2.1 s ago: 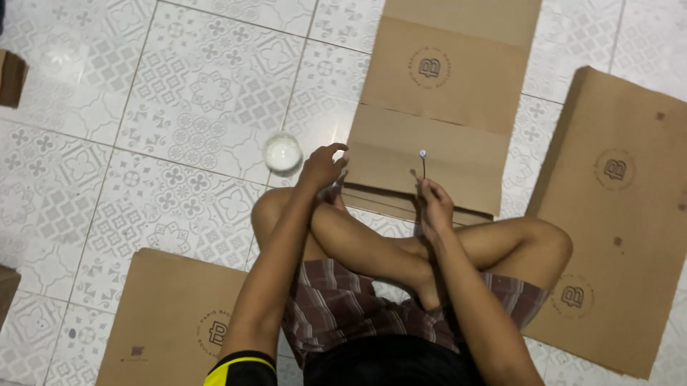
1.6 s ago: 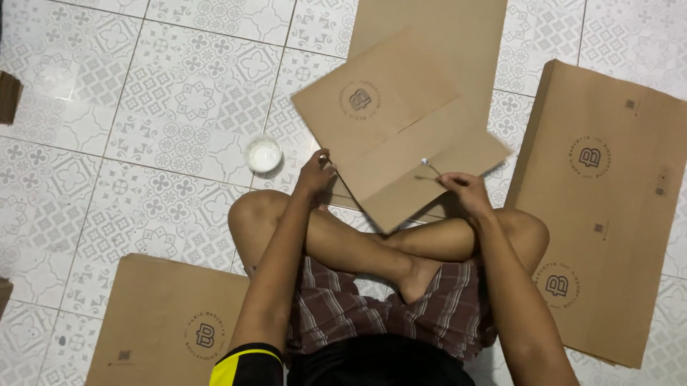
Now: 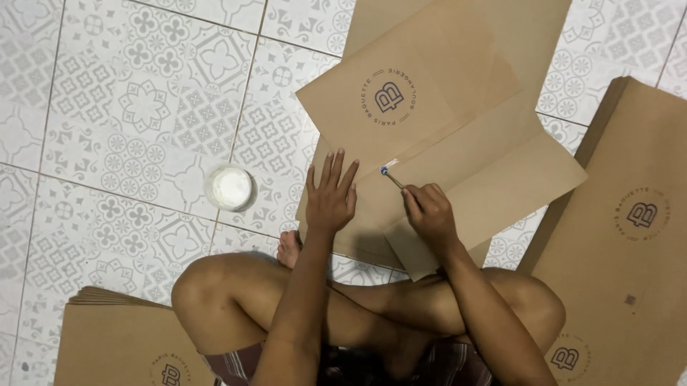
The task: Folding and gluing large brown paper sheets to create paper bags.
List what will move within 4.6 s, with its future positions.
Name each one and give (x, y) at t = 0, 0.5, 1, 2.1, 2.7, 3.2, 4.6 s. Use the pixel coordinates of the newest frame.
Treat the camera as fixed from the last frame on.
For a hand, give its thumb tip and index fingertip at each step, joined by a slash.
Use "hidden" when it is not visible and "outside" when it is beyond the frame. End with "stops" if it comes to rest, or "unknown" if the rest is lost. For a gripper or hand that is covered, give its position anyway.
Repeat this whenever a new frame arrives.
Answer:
small blue-tipped glue brush: (395, 180) (414, 171) (432, 156) (434, 154) (394, 176) (422, 157) (367, 187)
left hand: (353, 183)/(358, 161) (353, 183)/(359, 160) (375, 194)/(358, 160) stops
right hand: (405, 189)/(405, 188) (426, 179)/(426, 180) (446, 168)/(445, 166) (443, 160)/(445, 169) (405, 180)/(408, 190) (436, 160)/(437, 176) (375, 199)/(377, 200)

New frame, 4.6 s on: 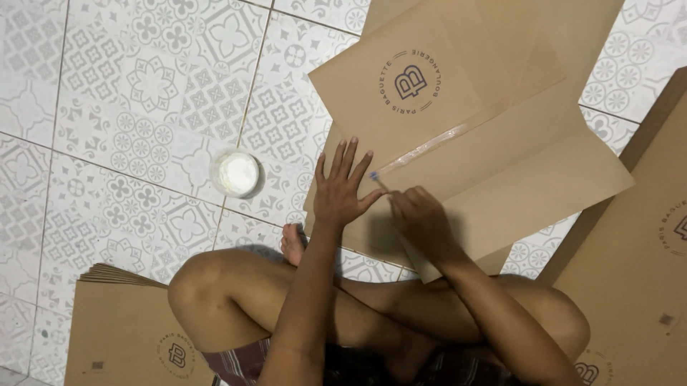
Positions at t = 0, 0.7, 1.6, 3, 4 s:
small blue-tipped glue brush: (383, 186) (381, 189) (377, 190) (378, 192) (480, 142)
right hand: (392, 199)/(393, 200) (390, 200)/(391, 202) (393, 195)/(392, 197) (390, 203)/(392, 203) (497, 154)/(495, 154)

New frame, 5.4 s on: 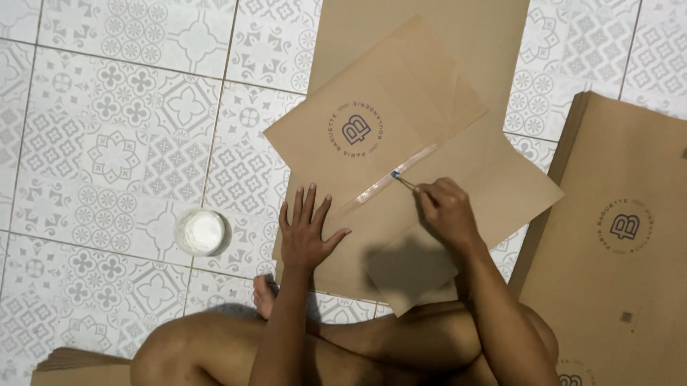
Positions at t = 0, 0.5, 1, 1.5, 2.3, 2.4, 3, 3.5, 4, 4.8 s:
small blue-tipped glue brush: (407, 182) (446, 155) (406, 183) (373, 203) (372, 201) (344, 225) (366, 205) (291, 220) (199, 232) (241, 208)
left hand: (352, 230)/(331, 197) (352, 230)/(331, 198) (352, 231)/(331, 198) (350, 229)/(328, 195) (347, 232)/(324, 197) (346, 231)/(324, 197) (344, 232)/(323, 197) (329, 232)/(330, 196) (315, 228)/(307, 208) (351, 225)/(343, 221)
right hand: (420, 191)/(418, 191) (458, 165)/(457, 165) (417, 196)/(419, 202) (387, 214)/(394, 228) (381, 207)/(388, 227) (350, 236)/(361, 248) (375, 211)/(381, 222) (312, 225)/(309, 221) (209, 232)/(206, 233) (258, 208)/(260, 205)

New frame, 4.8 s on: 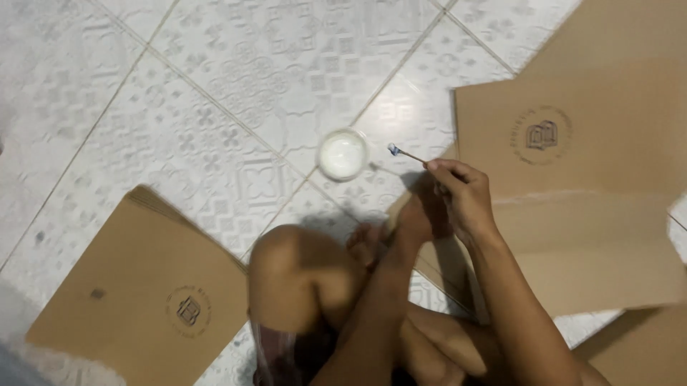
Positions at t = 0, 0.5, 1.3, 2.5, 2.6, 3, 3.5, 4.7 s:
small blue-tipped glue brush: (409, 155) outside (656, 219) (649, 220) (676, 216) (663, 216) outside outside
left hand: (445, 219)/(435, 211) (470, 235)/(470, 195) (468, 239)/(467, 199) (470, 238)/(471, 198) stops
right hand: (429, 166)/(428, 163) outside (664, 235)/(668, 234) (663, 236)/(666, 237) outside (676, 235)/(680, 233) outside outside

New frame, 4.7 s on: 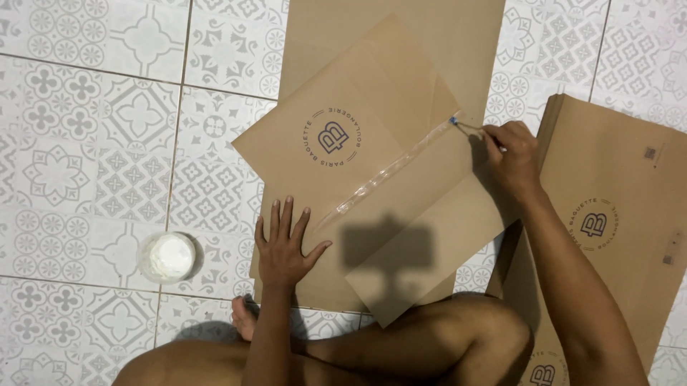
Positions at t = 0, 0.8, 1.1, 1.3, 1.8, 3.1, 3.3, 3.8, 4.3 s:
small blue-tipped glue brush: (468, 125) (457, 127) (457, 130) (474, 116) (459, 134) (459, 129) (471, 120) (413, 169) (410, 168)
right hand: (482, 132)/(483, 131) (472, 135)/(473, 133) (473, 140)/(474, 136) (487, 125)/(488, 123) (472, 141)/(474, 139) (472, 138)/(473, 134) (481, 131)/(483, 127) (428, 177)/(426, 174) (426, 175)/(424, 175)

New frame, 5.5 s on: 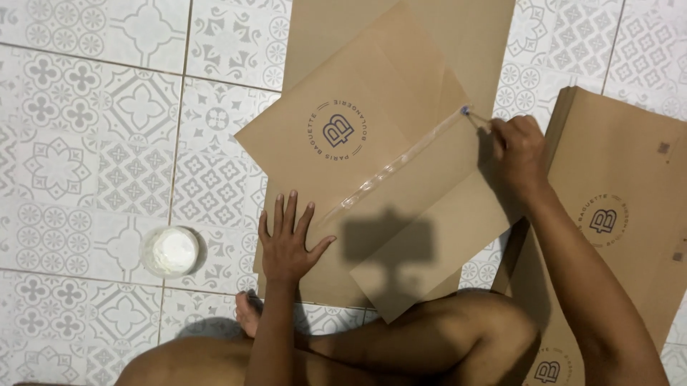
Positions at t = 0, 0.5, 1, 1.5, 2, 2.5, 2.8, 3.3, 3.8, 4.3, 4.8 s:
folded brown paper bag sheet with logo: (394, 166) (394, 166) (394, 166) (394, 166) (394, 166) (394, 166) (394, 166) (394, 166) (394, 166) (365, 162) (365, 162)
small blue-tipped glue brush: (479, 117) (460, 128) (475, 121) (409, 160) (372, 184) (454, 125) (491, 98) (290, 193) (181, 235) stops
left hand: (337, 237)/(313, 204) (335, 235)/(313, 202) (336, 236)/(314, 203) (331, 232)/(308, 199) (329, 233)/(305, 199) (332, 232)/(310, 198) (331, 234)/(308, 199) (307, 230)/(285, 205) (282, 213)/(270, 200) (286, 217)/(290, 188) (288, 215)/(291, 188)
right hand: (491, 127)/(488, 126) (474, 142)/(472, 138) (491, 131)/(489, 129) (417, 173)/(415, 175) (381, 196)/(381, 200) (466, 138)/(466, 137) (498, 112)/(500, 111) (294, 201)/(293, 196) (238, 224)/(235, 204) (463, 138)/(467, 120) (486, 114)/(496, 93)

